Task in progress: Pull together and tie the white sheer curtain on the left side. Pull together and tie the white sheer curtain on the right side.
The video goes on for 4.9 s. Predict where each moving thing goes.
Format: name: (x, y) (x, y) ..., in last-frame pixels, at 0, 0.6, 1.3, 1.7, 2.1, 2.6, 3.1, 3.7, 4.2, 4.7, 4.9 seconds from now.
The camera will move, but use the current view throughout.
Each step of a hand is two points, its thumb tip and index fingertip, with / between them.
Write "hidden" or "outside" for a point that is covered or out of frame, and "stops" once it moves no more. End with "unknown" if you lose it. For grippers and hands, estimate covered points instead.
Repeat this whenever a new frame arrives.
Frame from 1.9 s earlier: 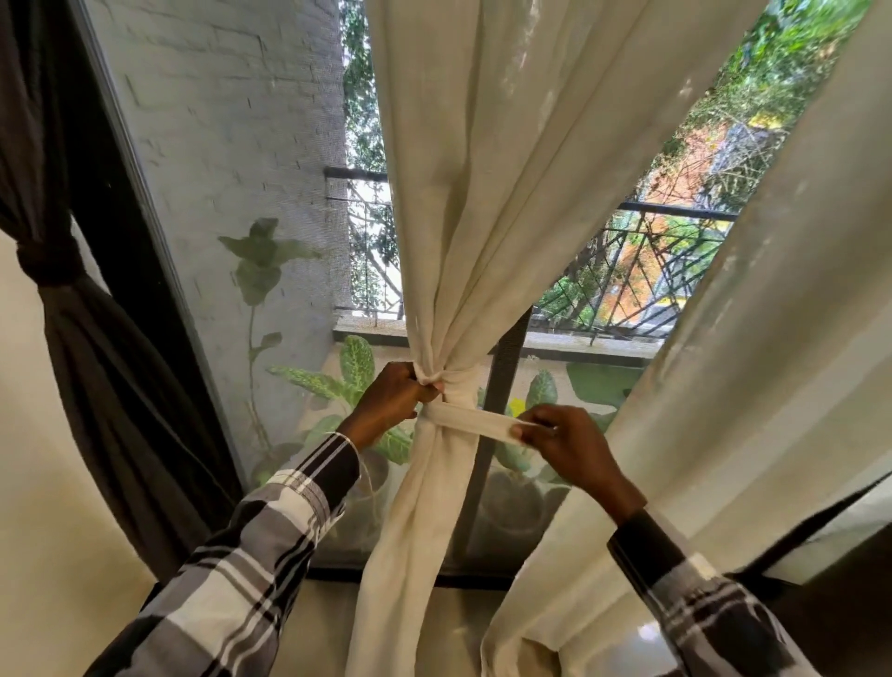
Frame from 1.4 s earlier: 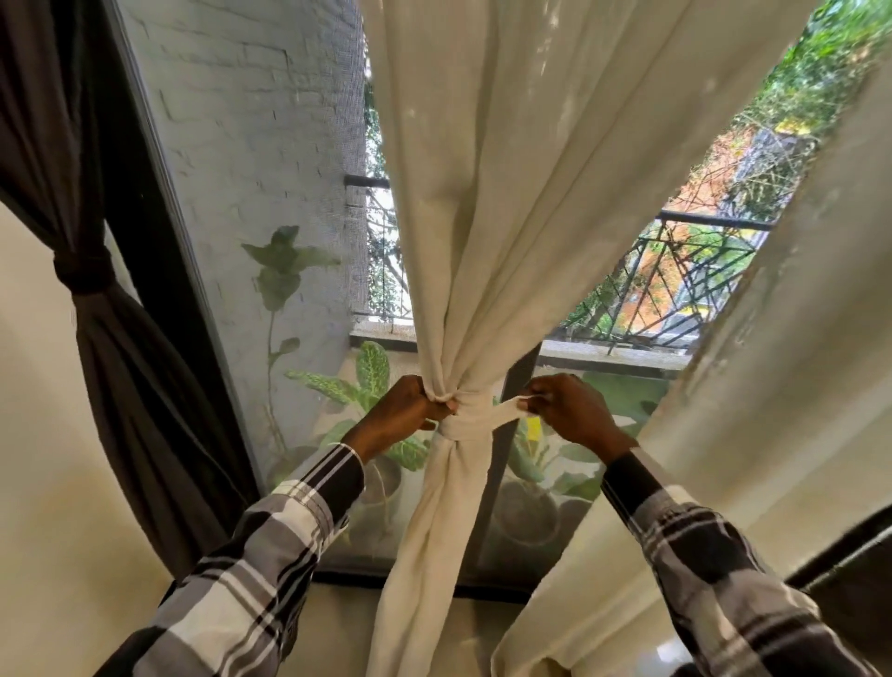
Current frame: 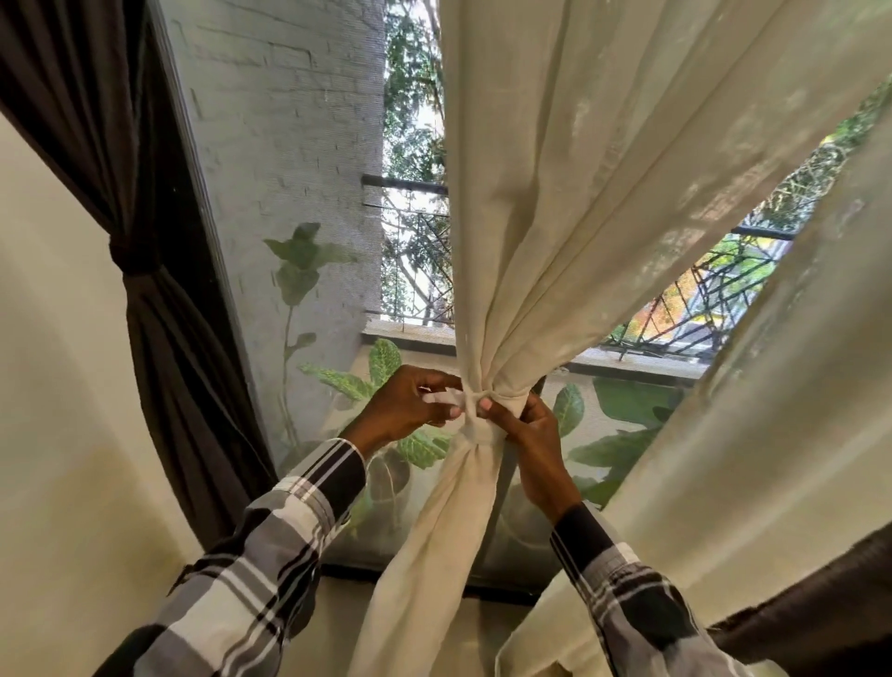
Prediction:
white sheer curtain: (516, 300) (509, 302) (505, 299) (507, 292) (508, 299) (510, 304) (512, 275) stops
white sheer curtain: (774, 426) (774, 426) (774, 426) (774, 426) (774, 426) (774, 426) (774, 426) (774, 426) (774, 426) outside outside
white fabric tieback: (471, 409) (478, 410) (478, 399) (474, 389) (477, 404) (480, 405) (490, 392) stops
left hand: (459, 414)/(466, 390) (474, 407)/(470, 391) (470, 392)/(467, 377) (458, 390)/(461, 377) (475, 399)/(470, 378) (476, 392)/(467, 395) (450, 372)/(449, 346) (818, 437)/(823, 416) (858, 350)/(865, 338) (799, 317)/(775, 288) (793, 312)/(776, 300)
right hand: (483, 405)/(492, 385) (481, 392)/(486, 384) (476, 394)/(478, 383) (472, 393)/(473, 379) (479, 392)/(479, 380) (485, 398)/(487, 381) (521, 406)/(534, 376) (844, 455)/(840, 428) (891, 400)/outside (858, 359)/(855, 365) (862, 363)/(861, 385)

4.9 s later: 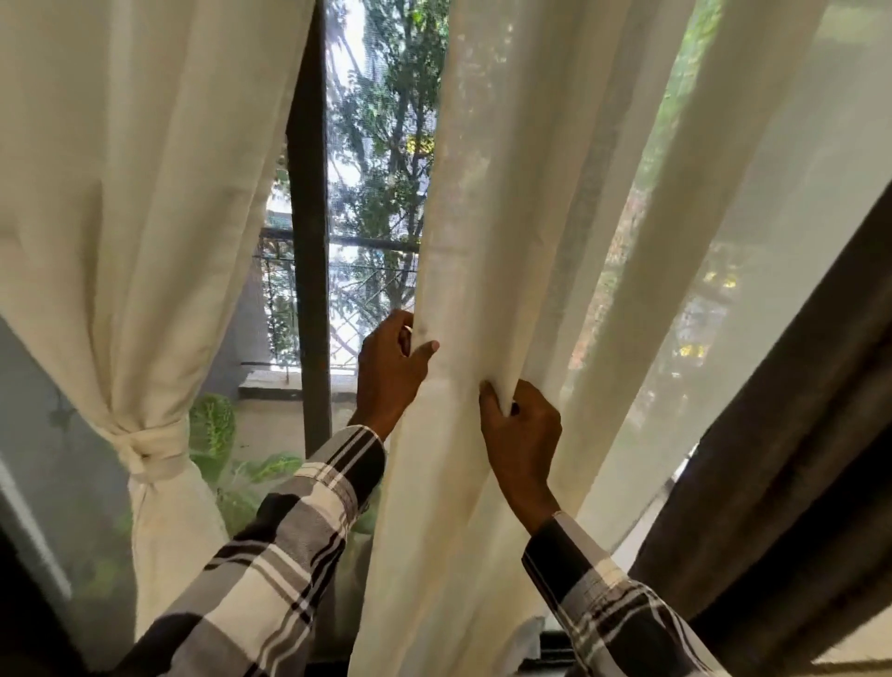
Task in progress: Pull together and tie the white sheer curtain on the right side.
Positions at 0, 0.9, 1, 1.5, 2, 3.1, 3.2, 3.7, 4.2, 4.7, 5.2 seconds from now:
white sheer curtain: (557, 314) (635, 344) (643, 336) (646, 333) (631, 338) (648, 339) (641, 337) (610, 332) (621, 349) (642, 359) (627, 349)
left hand: (437, 340)/(422, 330) (481, 411)/(466, 358) (486, 415)/(487, 361) (532, 416)/(493, 394) (497, 421)/(485, 390) (527, 412)/(519, 392) (523, 412)/(514, 395) (492, 417)/(496, 362) (501, 442)/(521, 400) (570, 450)/(549, 423) (549, 444)/(528, 445)
right hand: (487, 384)/(492, 404) (527, 408)/(589, 367) (510, 394)/(551, 363) (510, 463)/(515, 477) (625, 412)/(693, 398) (618, 451)/(653, 425) (643, 421)/(690, 403) (586, 406)/(593, 408) (547, 481)/(557, 464) (523, 510)/(529, 488) (609, 413)/(635, 387)

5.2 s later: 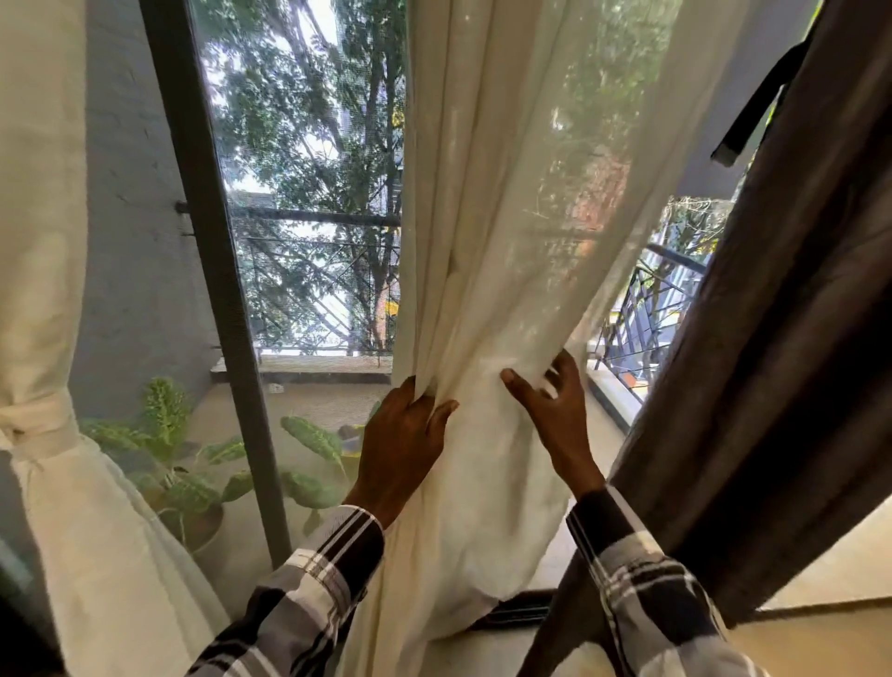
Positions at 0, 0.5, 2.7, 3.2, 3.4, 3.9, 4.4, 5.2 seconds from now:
white sheer curtain: (495, 300) (482, 302) (470, 301) (455, 289) (466, 286) (488, 289) (490, 280) (475, 291)
left hand: (448, 406)/(429, 408) (442, 405)/(445, 364) (457, 422)/(452, 378) (455, 414)/(451, 384) (443, 409)/(443, 392) (459, 423)/(437, 343) (455, 416)/(445, 369) (455, 392)/(409, 391)
right hand: (504, 372)/(542, 345) (471, 435)/(483, 415) (462, 408)/(478, 374) (449, 409)/(442, 378) (467, 391)/(473, 354) (490, 357)/(485, 333) (452, 379)/(445, 376) (458, 374)/(441, 378)

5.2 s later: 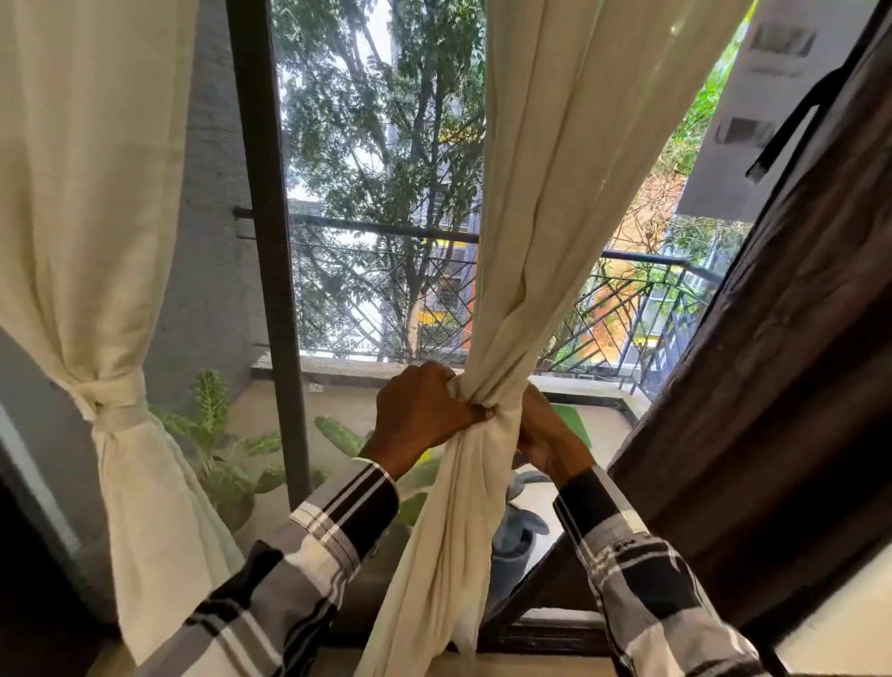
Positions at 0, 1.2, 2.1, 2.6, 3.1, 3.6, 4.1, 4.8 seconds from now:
white sheer curtain: (523, 307) (509, 308) (506, 313) (502, 310) (519, 300) (531, 299) (531, 304) (514, 297)
white fabric tieback: (457, 387) (463, 405) (487, 422) (497, 413) (480, 419) (489, 421) (475, 400) (488, 389)
left hand: (497, 405)/(452, 400) (479, 432)/(488, 420) (491, 379)/(488, 363) (477, 381)/(484, 378) (486, 387)/(490, 375) (492, 397)/(492, 381) (461, 399)/(460, 384) (506, 391)/(487, 373)
right hand: (499, 388)/(482, 390) (474, 388)/(475, 387) (494, 435)/(501, 392) (544, 400)/(537, 394) (498, 386)/(487, 373) (523, 383)/(493, 384) (487, 397)/(502, 379) (486, 391)/(504, 364)

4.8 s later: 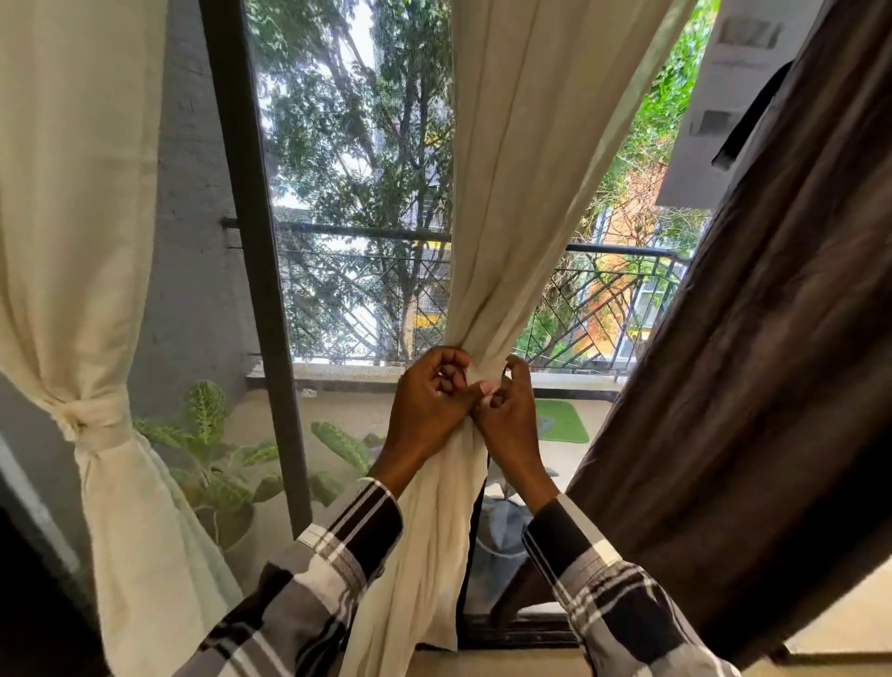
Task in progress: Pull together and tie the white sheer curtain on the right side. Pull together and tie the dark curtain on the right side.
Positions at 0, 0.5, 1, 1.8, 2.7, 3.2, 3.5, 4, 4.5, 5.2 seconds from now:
white sheer curtain: (495, 293) (498, 297) (486, 291) (481, 286) (500, 256) stops
dark brown curtain: (767, 363) (767, 363) (767, 363) (767, 363) (767, 363) (767, 363) (767, 363) (767, 363) outside outside
left hand: (489, 386)/(471, 369) (481, 389)/(471, 375) (474, 382)/(459, 366) (467, 364)/(470, 338) (531, 353)/(508, 295) (747, 372)/(708, 299) (777, 349)/(745, 281) (807, 216)/(771, 154) (870, 105)/(849, 93) (823, 160)/(878, 79)
right hand: (472, 387)/(488, 360) (484, 379)/(481, 366) (468, 377)/(466, 388) (467, 368)/(459, 369) (528, 353)/(539, 338) (772, 380)/(818, 339) (848, 374)/(885, 326) (839, 296)/(851, 258) outside outside

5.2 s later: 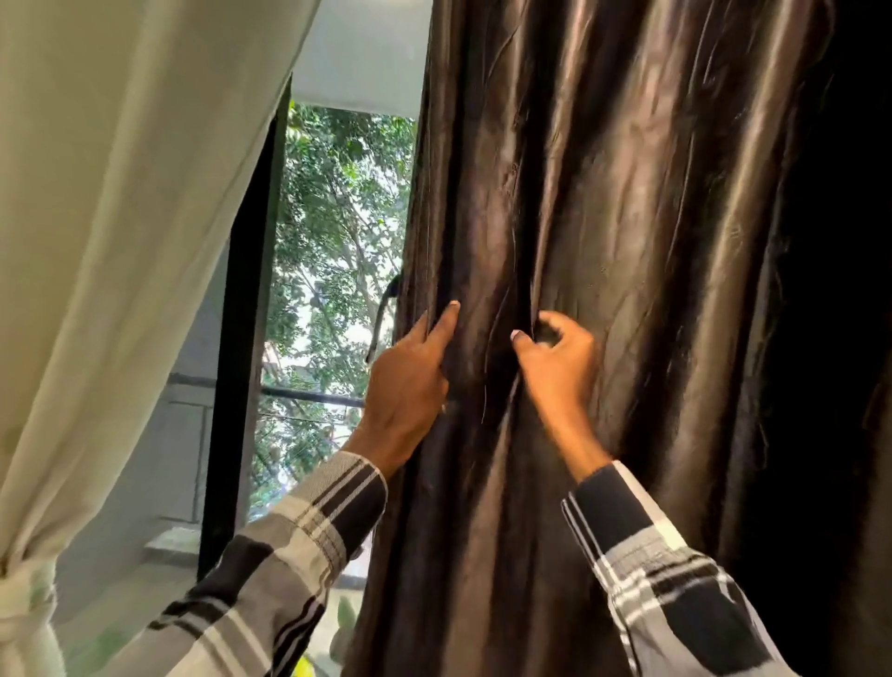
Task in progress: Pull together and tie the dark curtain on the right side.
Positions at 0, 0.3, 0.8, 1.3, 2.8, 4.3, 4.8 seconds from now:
dark brown curtain: (627, 335) (628, 327) (663, 323) (657, 311) (680, 302) (655, 302) (665, 310)
left hand: (430, 366)/(451, 297) (444, 366)/(459, 319) (502, 342)/(492, 351) (487, 365)/(499, 327) (556, 381)/(542, 404) (548, 448)/(544, 443) (536, 484)/(536, 487)
right hand: (514, 329)/(537, 306) (493, 357)/(492, 360) (548, 379)/(564, 359) (557, 286)/(569, 278) (506, 443)/(512, 394) (557, 444)/(573, 460) (519, 433)/(547, 455)

